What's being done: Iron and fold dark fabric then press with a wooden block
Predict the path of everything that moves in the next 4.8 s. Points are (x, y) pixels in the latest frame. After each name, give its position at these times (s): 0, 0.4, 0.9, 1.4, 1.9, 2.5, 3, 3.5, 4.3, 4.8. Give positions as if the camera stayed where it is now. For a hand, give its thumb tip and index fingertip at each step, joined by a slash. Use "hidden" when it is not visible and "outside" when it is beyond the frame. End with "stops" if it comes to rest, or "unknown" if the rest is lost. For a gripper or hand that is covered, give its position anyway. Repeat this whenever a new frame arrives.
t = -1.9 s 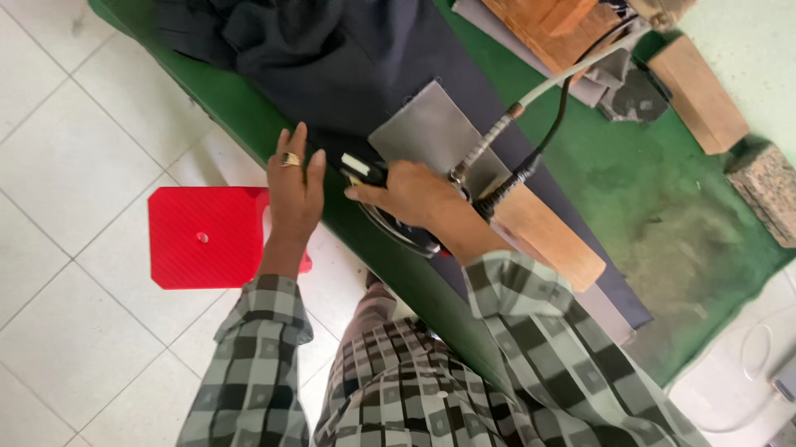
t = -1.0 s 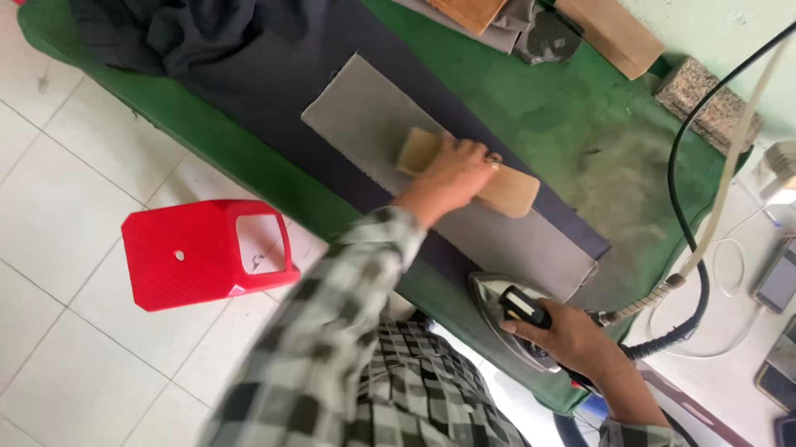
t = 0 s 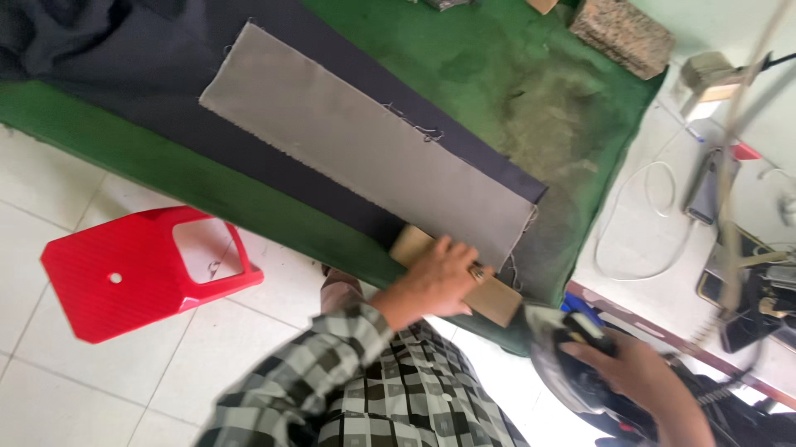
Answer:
steam iron with black handle: (587, 366) (575, 288) (366, 171) (314, 94) (457, 150) (588, 207) (653, 55) (643, 45) stops
light wooden pressing block: (456, 276) (471, 320) (210, 106) (204, 72) (311, 68) (476, 146) (523, 197) (527, 184) (304, 98) (510, 219)
left hand: (469, 314)/(491, 268) (469, 343)/(502, 332) (254, 111)/(189, 66) (243, 68)/(174, 30) (328, 104)/(355, 51) (484, 178)/(511, 141) (534, 224)/(560, 193) (430, 109)/(438, 96) (261, 59)/(263, 16) (346, 104)/(343, 64)
right hand: (567, 347)/(585, 363) (570, 260)/(597, 296) (337, 158)/(381, 171) (266, 58)/(322, 87) (450, 107)/(471, 139) (582, 178)/(592, 213) (683, 13)/(667, 58) (505, 216)/(530, 164) (279, 99)/(291, 67) (492, 216)/(529, 207)

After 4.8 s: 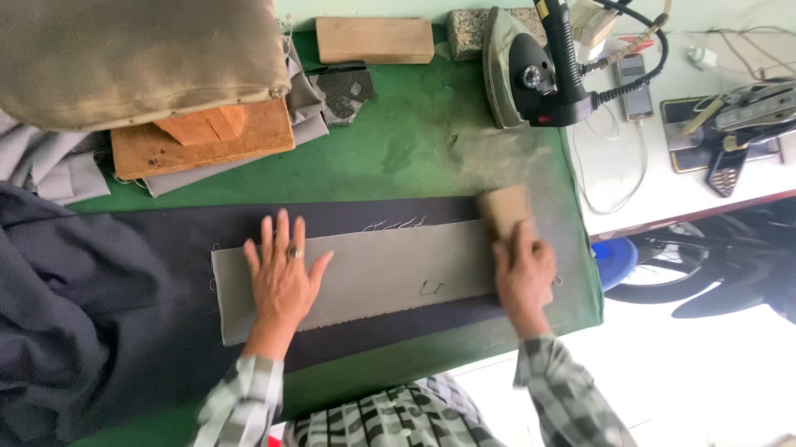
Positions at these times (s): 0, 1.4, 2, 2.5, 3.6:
steam iron with black handle: (535, 72) (535, 72) (535, 72) (535, 72) (341, 387)
light wooden pressing block: (512, 236) (415, 126) stops
grey pressing cloth strip: (367, 276) hidden (408, 83) stops
right hand: (499, 246)/(524, 222) (584, 164)/(599, 145) (502, 315)/(498, 311) (554, 81)/(574, 59) (321, 360)/(356, 319)

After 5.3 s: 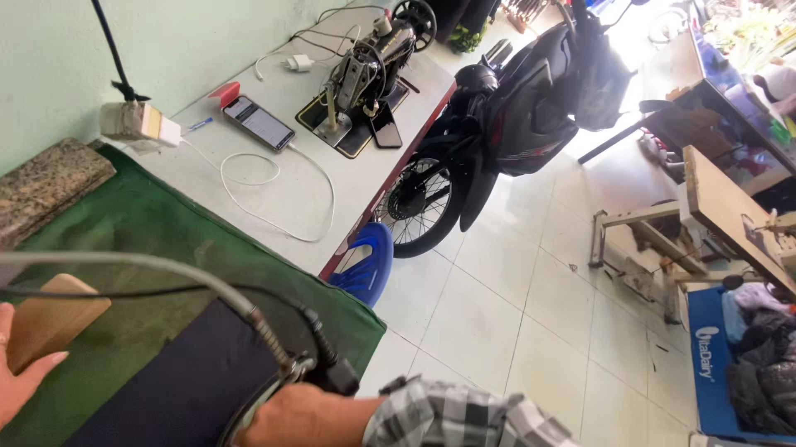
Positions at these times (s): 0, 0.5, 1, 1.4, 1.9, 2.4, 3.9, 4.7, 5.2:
steam iron with black handle: (289, 404) (273, 425) outside outside outside (286, 353) outside (276, 345) outside
light wooden pressing block: hidden hidden outside outside outside outside outside (244, 427) outside
right hand: (264, 444)/(258, 446) outside outside outside outside (348, 329)/(335, 302) outside (320, 323)/(326, 294) outside/(169, 394)

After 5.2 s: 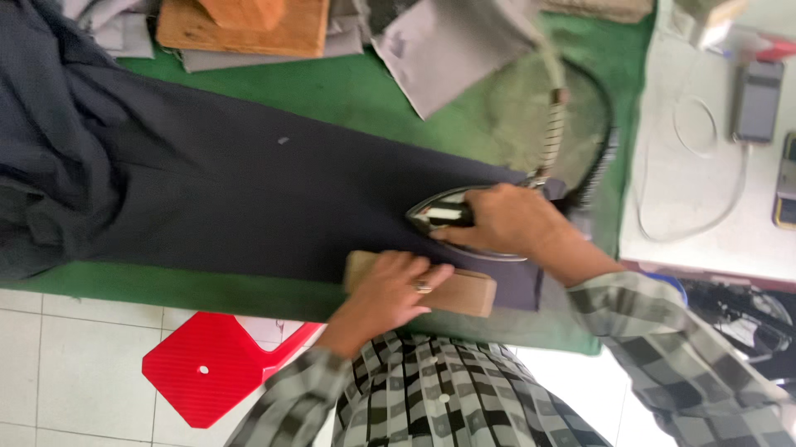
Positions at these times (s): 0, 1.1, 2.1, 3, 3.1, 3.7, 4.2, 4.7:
steam iron with black handle: (479, 223) (473, 209) (553, 210) (549, 186) (543, 189) (465, 198) (473, 199) (322, 174)
light wooden pressing block: (420, 284) (213, 257) stops
left hand: (428, 312)/(451, 268) (568, 305)/(538, 256) (580, 316)/(554, 267) (582, 315)/(554, 267) (583, 313)/(550, 268) (578, 291)/(546, 236) (587, 301)/(568, 247) (547, 264)/(514, 249)
right hand: (440, 237)/(477, 220) (451, 221)/(469, 193) (549, 221)/(541, 193) (519, 184)/(545, 164) (515, 209)/(538, 173) (441, 223)/(456, 177) (470, 207)/(470, 181) (305, 163)/(319, 153)

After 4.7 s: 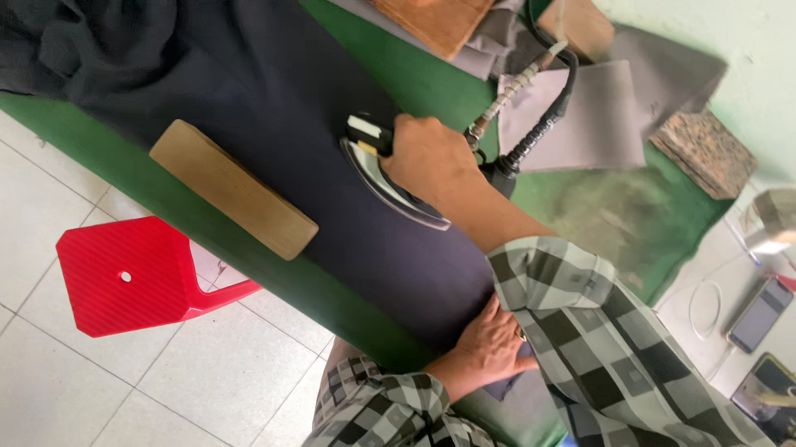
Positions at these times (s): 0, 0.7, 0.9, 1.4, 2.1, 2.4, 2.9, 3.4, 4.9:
steam iron with black handle: (398, 174) (380, 161) (406, 182) (478, 243) (502, 249) (496, 257) (572, 314) (575, 302) (473, 336)
left hand: (541, 366)/(511, 332) (549, 341)/(514, 314) (554, 347)/(537, 297) (406, 239)/(388, 250) (354, 114)/(351, 97) (494, 384)/(506, 351) (505, 427)/(525, 375) (502, 432)/(525, 382) (401, 307)/(386, 257)
right hand: (389, 155)/(407, 153) (359, 141)/(389, 139) (382, 160)/(416, 156) (466, 246)/(490, 225) (491, 253)/(505, 249) (481, 268)/(509, 260) (568, 325)/(592, 318) (578, 288)/(596, 285) (452, 345)/(478, 334)

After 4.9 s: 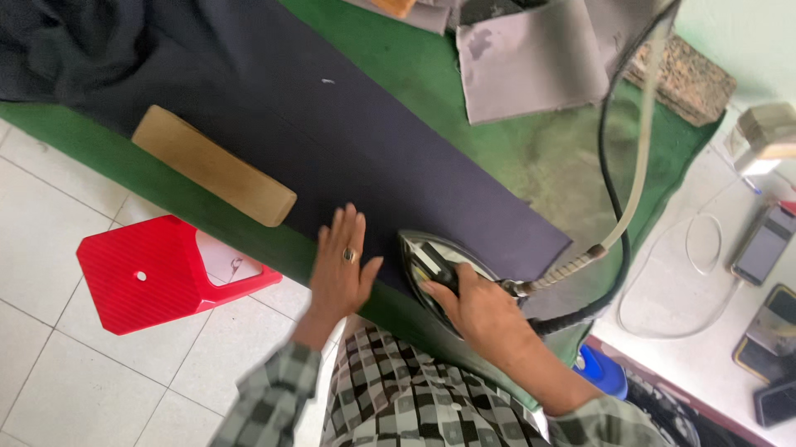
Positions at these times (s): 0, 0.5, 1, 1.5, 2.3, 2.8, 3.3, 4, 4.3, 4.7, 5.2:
steam iron with black handle: (450, 279) (419, 263) (322, 216) (342, 242) (563, 386) (458, 269) (446, 268) (600, 369) (517, 253) (430, 131) (481, 140)
light wooden pressing block: (214, 165) (214, 165) (166, 126) (199, 135) (460, 299) (292, 160) (309, 151) (505, 269) (383, 236) (232, 75) (238, 68)
left hand: (381, 261)/(362, 216) (310, 256)/(309, 206) (197, 166)/(202, 108) (223, 184)/(240, 130) (457, 343)/(496, 303) (293, 205)/(319, 153) (314, 205)/(333, 153) (499, 315)/(530, 274) (382, 292)/(414, 248) (270, 120)/(233, 60) (522, 445)/(563, 426)
right hand: (427, 287)/(457, 279) (389, 273)/(425, 271) (254, 219)/(300, 225) (273, 249)/(319, 240) (549, 394)/(566, 409) (404, 273)/(442, 280) (414, 285)/(434, 269) (594, 357)/(610, 374) (493, 248)/(533, 267) (392, 134)/(446, 140) (456, 147)/(503, 151)

